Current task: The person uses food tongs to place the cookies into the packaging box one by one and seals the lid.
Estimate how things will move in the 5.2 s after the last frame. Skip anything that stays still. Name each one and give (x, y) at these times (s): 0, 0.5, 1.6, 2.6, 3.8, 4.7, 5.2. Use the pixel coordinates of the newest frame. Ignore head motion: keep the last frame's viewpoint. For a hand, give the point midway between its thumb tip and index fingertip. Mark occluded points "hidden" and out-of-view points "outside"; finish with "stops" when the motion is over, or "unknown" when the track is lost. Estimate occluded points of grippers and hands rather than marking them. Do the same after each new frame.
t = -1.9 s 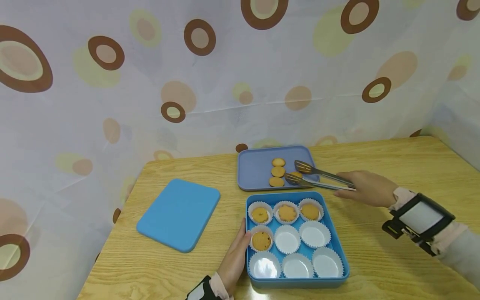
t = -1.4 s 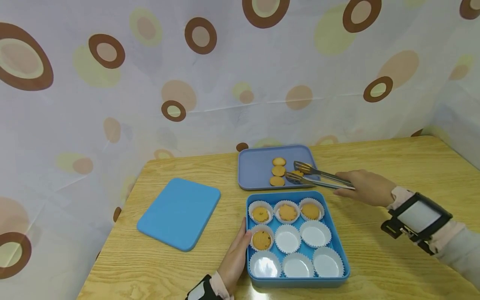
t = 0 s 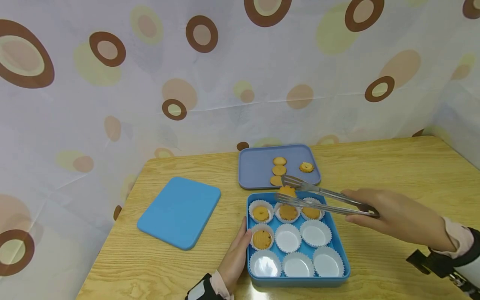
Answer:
metal food tongs: (328, 201) (324, 221) (326, 235) (323, 194) (303, 176) stops
scalloped golden cookie: (287, 193) (282, 216) (286, 235) stops
right hand: (345, 203) (344, 223) (342, 235) (340, 198) (317, 181) stops

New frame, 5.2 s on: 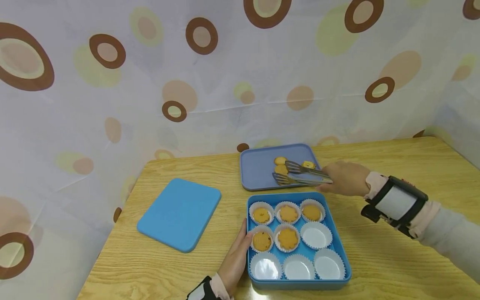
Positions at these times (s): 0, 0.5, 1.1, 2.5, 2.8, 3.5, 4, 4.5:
metal food tongs: (304, 176) (304, 178) (305, 178) (369, 225) (363, 230) (348, 217) (333, 190) (322, 175)
flat round cookie: (282, 179) (283, 179) (285, 177) (318, 217) (316, 237) stops
right hand: (319, 185) (319, 188) (320, 184) (388, 226) (382, 231) (366, 220) (349, 195) (337, 182)

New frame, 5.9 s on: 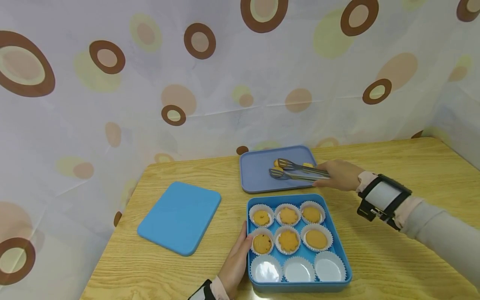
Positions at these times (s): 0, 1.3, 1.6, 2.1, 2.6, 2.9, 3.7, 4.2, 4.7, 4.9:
metal food tongs: (301, 172) (317, 175) (324, 186) (329, 223) (321, 255) (319, 261) (311, 265) (311, 265) (315, 254) (321, 233)
flat round cookie: (277, 172) (283, 171) (282, 179) (277, 215) (268, 253) (266, 262) (263, 269) stops
right hand: (315, 178) (333, 180) (341, 190) (347, 225) (342, 256) (337, 261) (328, 261) (328, 261) (333, 251) (340, 231)

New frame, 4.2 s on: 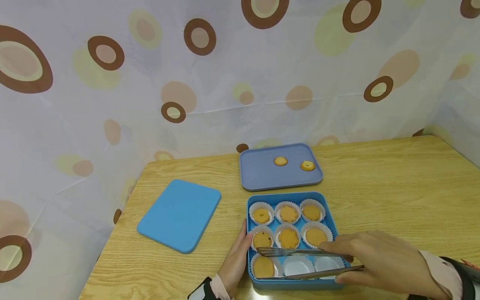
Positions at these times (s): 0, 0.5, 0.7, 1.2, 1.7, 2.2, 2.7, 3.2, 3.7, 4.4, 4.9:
metal food tongs: (311, 263) (315, 252) (321, 231) (327, 177) (311, 167) (305, 166) (304, 164) (304, 164) (312, 168) (329, 199) (339, 231)
domed cookie with browned edge: (281, 161) (281, 161) (281, 161) (281, 161) (281, 161) (281, 161) (281, 162) (281, 162) (282, 164) (283, 190) (285, 222)
right hand: (328, 259) (333, 249) (340, 229) (342, 183) (325, 173) (319, 172) (318, 171) (318, 169) (327, 174) (346, 200) (357, 233)

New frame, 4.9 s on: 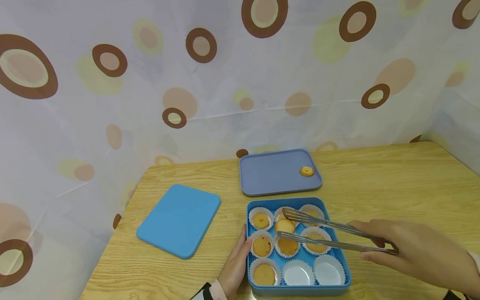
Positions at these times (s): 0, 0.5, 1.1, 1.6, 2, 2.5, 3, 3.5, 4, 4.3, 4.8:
metal food tongs: (338, 236) (346, 262) (351, 269) (350, 269) (350, 266) (353, 239) (346, 201) (340, 178) (335, 170) stops
domed cookie with browned edge: (285, 227) (290, 258) (296, 271) stops
right hand: (356, 237) (366, 260) (369, 264) (368, 263) (368, 263) (371, 236) (362, 201) (355, 179) (349, 172) stops

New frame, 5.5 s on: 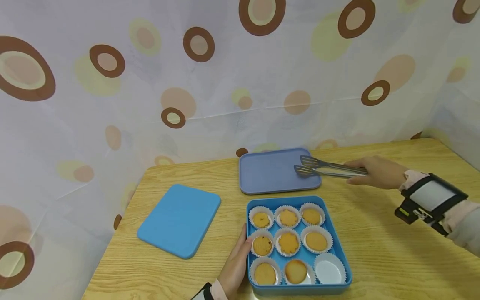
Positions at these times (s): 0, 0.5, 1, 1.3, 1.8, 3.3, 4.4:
metal food tongs: (333, 170) (349, 177) (366, 215) (380, 234) (385, 257) (381, 206) (378, 192)
yellow swirl cookie: (305, 170) (310, 176) (313, 215) (322, 238) (329, 265) (328, 272) (328, 272)
right hand: (346, 173) (363, 181) (384, 215) (395, 230) (401, 248) (394, 206) (391, 202)

